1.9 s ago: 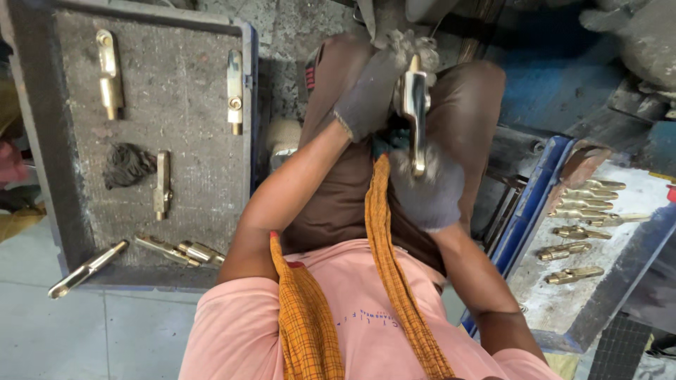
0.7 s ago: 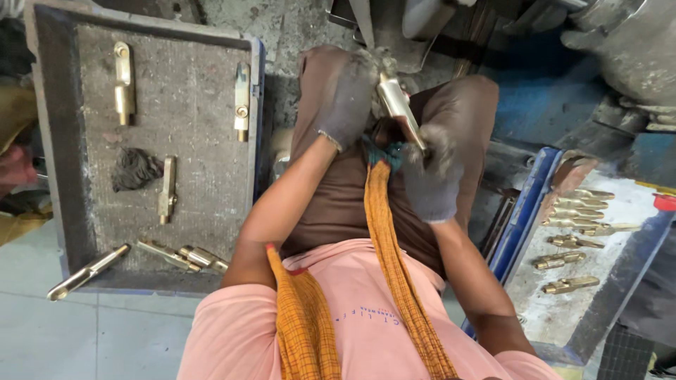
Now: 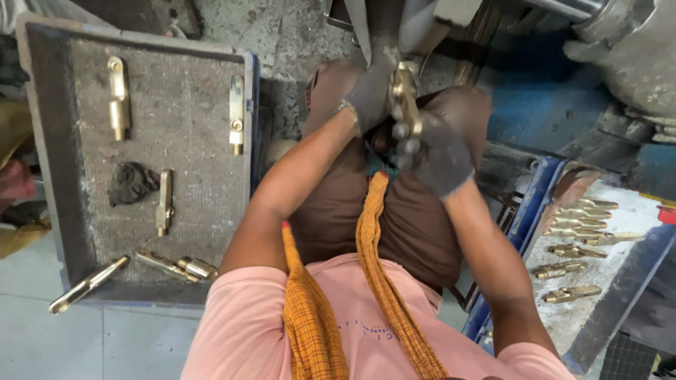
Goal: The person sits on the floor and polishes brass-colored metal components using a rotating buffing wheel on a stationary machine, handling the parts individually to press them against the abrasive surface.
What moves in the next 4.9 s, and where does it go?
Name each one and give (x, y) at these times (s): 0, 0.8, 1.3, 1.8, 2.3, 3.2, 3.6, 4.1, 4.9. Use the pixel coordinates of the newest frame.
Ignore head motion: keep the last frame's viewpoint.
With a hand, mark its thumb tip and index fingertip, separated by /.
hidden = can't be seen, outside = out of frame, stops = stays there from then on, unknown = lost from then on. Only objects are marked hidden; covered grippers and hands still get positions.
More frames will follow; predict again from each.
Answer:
brass tap-shaped fitting: (407, 98) (411, 71) (413, 64) (400, 148) (408, 108) (397, 94) (415, 150) (421, 76) (422, 69)
left hand: (391, 54)/(404, 72) (392, 33)/(414, 42) (402, 52)/(412, 57) (414, 100)/(421, 108) (399, 61)/(413, 75) (368, 54)/(377, 58) (377, 116)/(389, 105) (378, 56)/(380, 48) (383, 54)/(384, 42)
right hand: (421, 126)/(400, 115) (414, 60)/(399, 59) (421, 59)/(412, 55) (378, 185)/(374, 160) (419, 138)/(396, 121) (424, 116)/(400, 111) (455, 156)/(429, 153) (459, 64)/(446, 72) (457, 57)/(447, 61)

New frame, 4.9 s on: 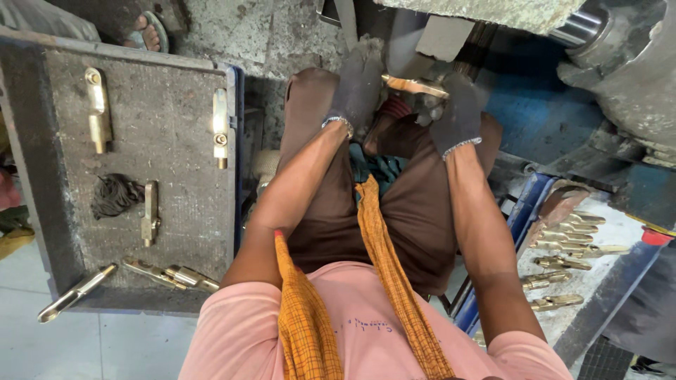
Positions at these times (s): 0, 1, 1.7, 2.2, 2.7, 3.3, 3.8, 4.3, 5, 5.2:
brass tap-shaped fitting: (416, 87) (394, 106) (392, 83) (388, 71) (399, 172) (398, 189) (438, 186) (408, 150) (423, 100) (421, 90)
left hand: (377, 71)/(379, 59) (347, 86)/(350, 79) (354, 69)/(354, 67) (356, 65)/(357, 58) (359, 131)/(375, 120) (378, 141)/(394, 133) (372, 175)/(381, 170) (397, 118)/(403, 115) (404, 89)/(412, 95) (405, 78)/(415, 78)
right hand: (451, 75)/(442, 79) (428, 111)/(422, 103) (426, 87)/(421, 83) (407, 91)/(417, 74) (431, 197)/(434, 179) (421, 224)/(416, 209) (433, 198)/(416, 176) (398, 191)/(391, 152) (431, 104)/(416, 95) (429, 95)/(414, 91)

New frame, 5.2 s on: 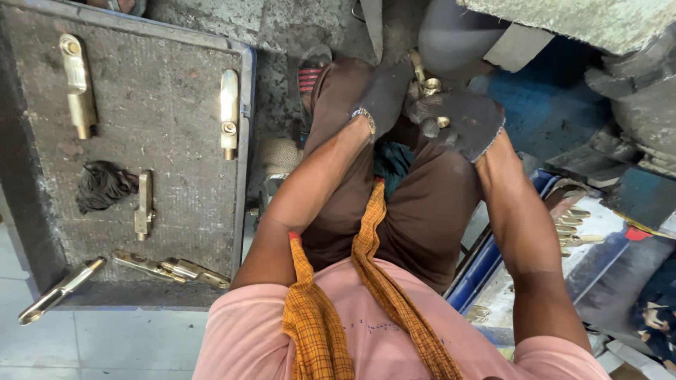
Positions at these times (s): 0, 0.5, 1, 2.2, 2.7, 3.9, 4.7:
brass tap-shaped fitting: (428, 85) (431, 98) (425, 75) (426, 87) (420, 95) (427, 97) (411, 102)
left hand: (409, 67)/(419, 67) (403, 82)/(412, 74) (406, 55)/(413, 59) (413, 59)/(418, 70) (405, 71)/(408, 76) (406, 75)/(414, 78) (403, 69)/(406, 75)
right hand: (440, 97)/(421, 87) (447, 108)/(428, 95) (426, 87)/(414, 82) (433, 89)/(409, 83) (416, 110)/(406, 104) (419, 118)/(415, 103) (400, 121)/(402, 117)

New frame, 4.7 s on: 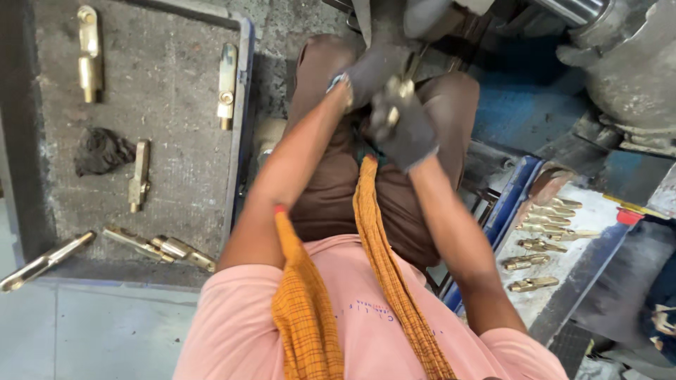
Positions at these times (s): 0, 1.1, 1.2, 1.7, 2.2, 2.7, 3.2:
brass tap-shaped fitting: (402, 87) (412, 97) (412, 90) (405, 83) (404, 75) (401, 124) (516, 221)
left hand: (397, 63)/(400, 69) (395, 83)/(403, 83) (387, 86)/(397, 85) (384, 73)/(390, 75) (393, 53)/(397, 60) (365, 100)/(368, 89) (364, 113)/(357, 101)
right hand: (391, 95)/(393, 92) (416, 119)/(407, 98) (426, 99)/(413, 86) (402, 93)/(399, 85) (407, 69)/(396, 68) (372, 156)/(386, 135) (489, 228)/(517, 229)

